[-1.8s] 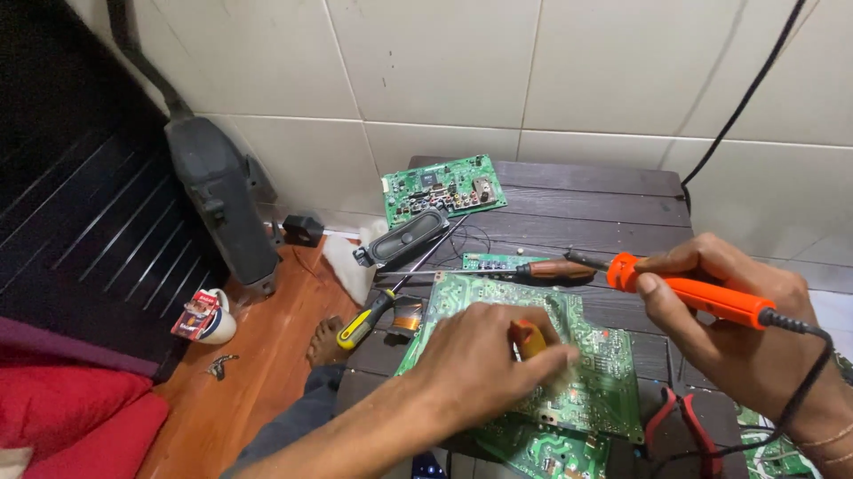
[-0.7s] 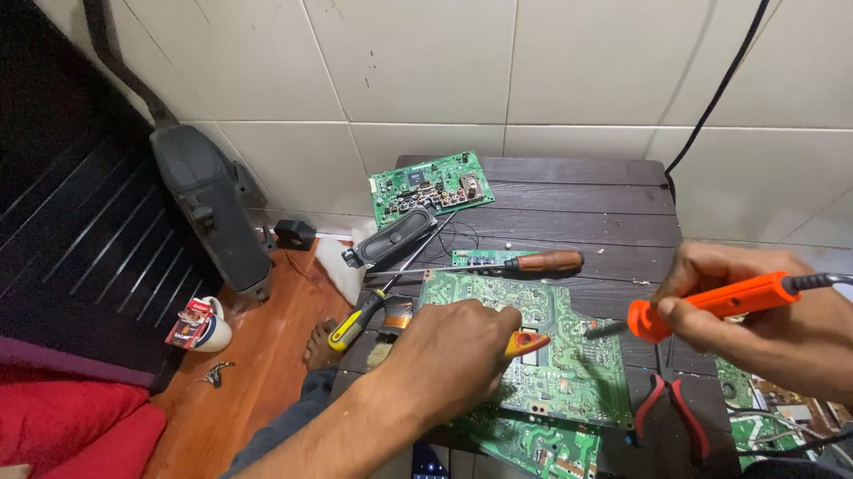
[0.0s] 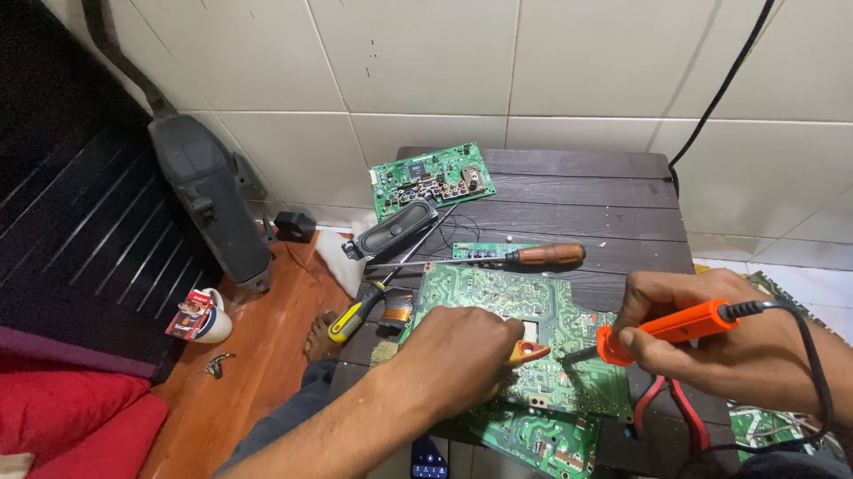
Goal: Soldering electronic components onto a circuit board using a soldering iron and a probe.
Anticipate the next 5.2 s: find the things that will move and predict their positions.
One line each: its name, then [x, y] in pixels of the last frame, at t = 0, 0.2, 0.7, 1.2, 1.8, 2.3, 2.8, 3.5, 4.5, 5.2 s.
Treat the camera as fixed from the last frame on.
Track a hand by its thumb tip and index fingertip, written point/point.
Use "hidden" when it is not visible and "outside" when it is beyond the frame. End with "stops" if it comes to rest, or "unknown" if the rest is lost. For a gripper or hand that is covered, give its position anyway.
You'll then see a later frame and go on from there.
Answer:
orange soldering iron: [662, 331] [661, 333] [659, 347] [656, 351] [666, 340] [664, 341] [666, 339] [664, 345] [677, 343] [663, 349]
right hand: [626, 339]/[638, 355] [626, 343]/[641, 355] [629, 355]/[637, 365] [624, 357]/[634, 365] [626, 342]/[644, 357] [621, 344]/[638, 357] [624, 343]/[640, 357] [619, 351]/[640, 360] [635, 349]/[650, 364] [620, 355]/[640, 366]

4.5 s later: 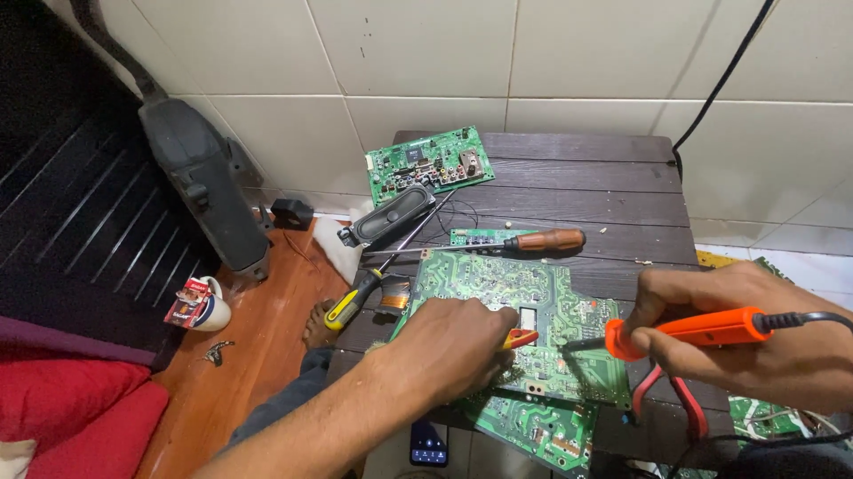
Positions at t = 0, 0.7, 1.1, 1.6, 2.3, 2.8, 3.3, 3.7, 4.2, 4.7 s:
orange soldering iron: [677, 333] [662, 339] [674, 317] [663, 329] [673, 322] [669, 319] [676, 322] [668, 317] [681, 310] [670, 316]
right hand: [634, 339]/[649, 354] [618, 346]/[638, 356] [639, 321]/[644, 329] [618, 330]/[635, 343] [635, 326]/[645, 344] [626, 323]/[643, 342] [641, 326]/[650, 347] [628, 323]/[641, 338] [648, 317]/[650, 334] [626, 320]/[639, 338]

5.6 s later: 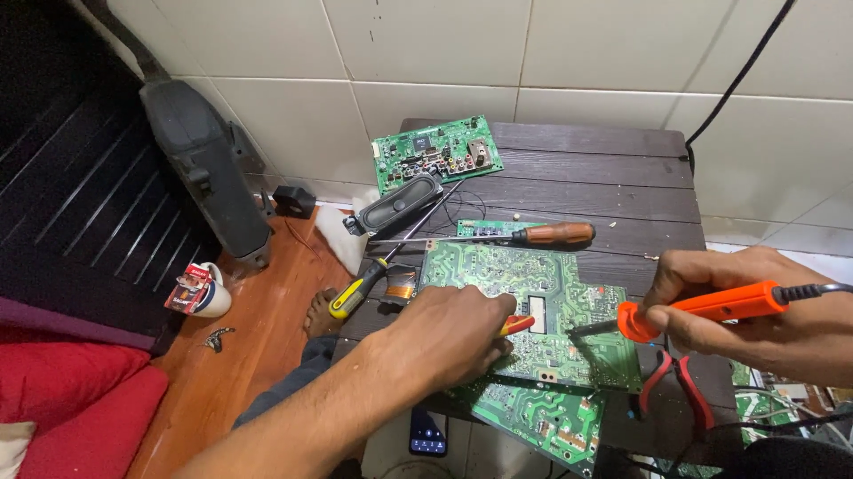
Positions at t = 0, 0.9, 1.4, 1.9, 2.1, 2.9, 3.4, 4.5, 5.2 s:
orange soldering iron: [693, 310] [689, 320] [691, 318] [689, 315] [684, 316] [688, 324] [694, 337] [700, 326] [693, 332]
right hand: [648, 316]/[657, 340] [643, 326]/[655, 348] [651, 322]/[661, 342] [650, 318]/[658, 339] [640, 320]/[655, 337] [647, 327]/[657, 345] [655, 345]/[665, 358] [661, 333]/[667, 346] [654, 342]/[661, 348]

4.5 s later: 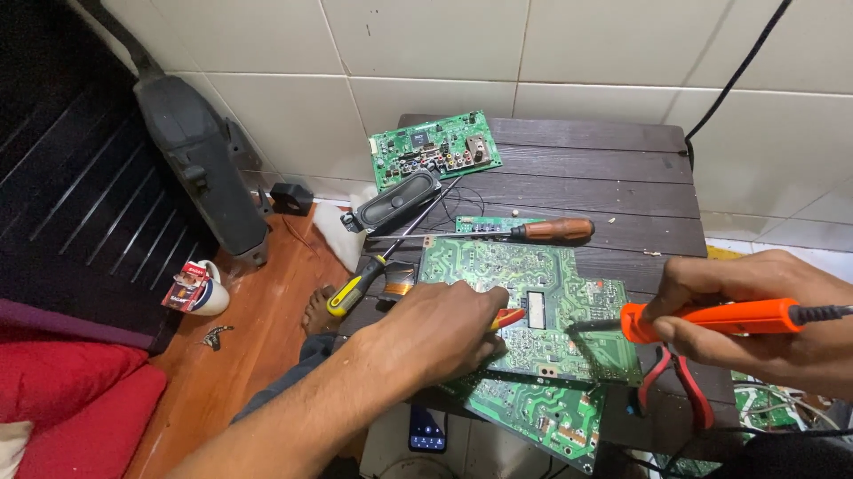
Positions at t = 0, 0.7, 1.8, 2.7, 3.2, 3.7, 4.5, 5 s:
orange soldering iron: [700, 321] [692, 327] [677, 354] [661, 340] [691, 290] [696, 324] [673, 325] [672, 320]
left hand: [490, 346]/[485, 313] [486, 346]/[487, 313] [489, 344]/[485, 312] [499, 346]/[484, 314] [497, 351]/[484, 313] [490, 347]/[484, 315] [490, 348]/[484, 316] [479, 329]/[478, 317]
right hand: [661, 328]/[666, 341] [654, 337]/[660, 343] [650, 374]/[674, 377] [620, 347]/[633, 340] [646, 292]/[671, 300] [650, 332]/[666, 335] [633, 332]/[639, 330] [630, 329]/[633, 333]

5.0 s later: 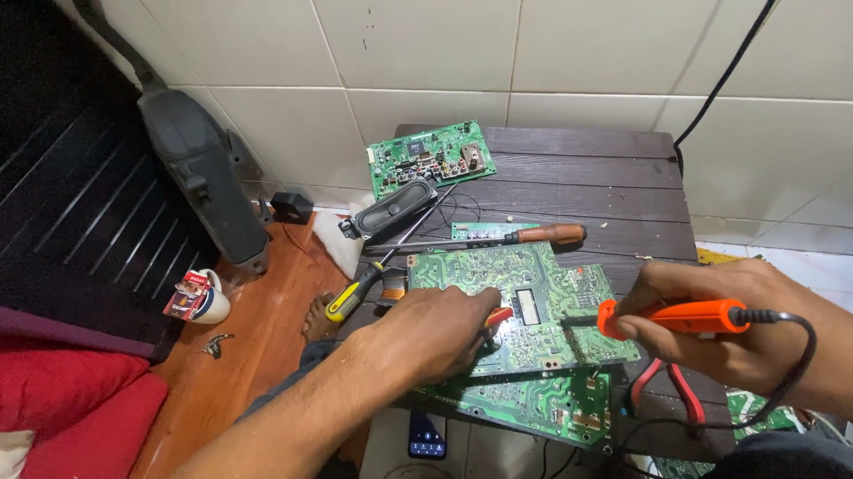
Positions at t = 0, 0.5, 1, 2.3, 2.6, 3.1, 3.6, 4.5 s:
orange soldering iron: [666, 318] [661, 326] [645, 338] [653, 333] [651, 331] [672, 318] [678, 320] [667, 322]
yellow brush with red-tipped handle: [497, 317] [486, 306] [480, 302] stops
left hand: [479, 330]/[477, 318] [466, 324]/[464, 311] [459, 318]/[455, 306] stops
right hand: [626, 327]/[629, 331] [620, 335]/[626, 334] [610, 352]/[614, 349] [620, 342]/[619, 345] [618, 342]/[614, 341] [633, 327]/[631, 328] [640, 331]/[639, 328] [632, 331]/[627, 335]

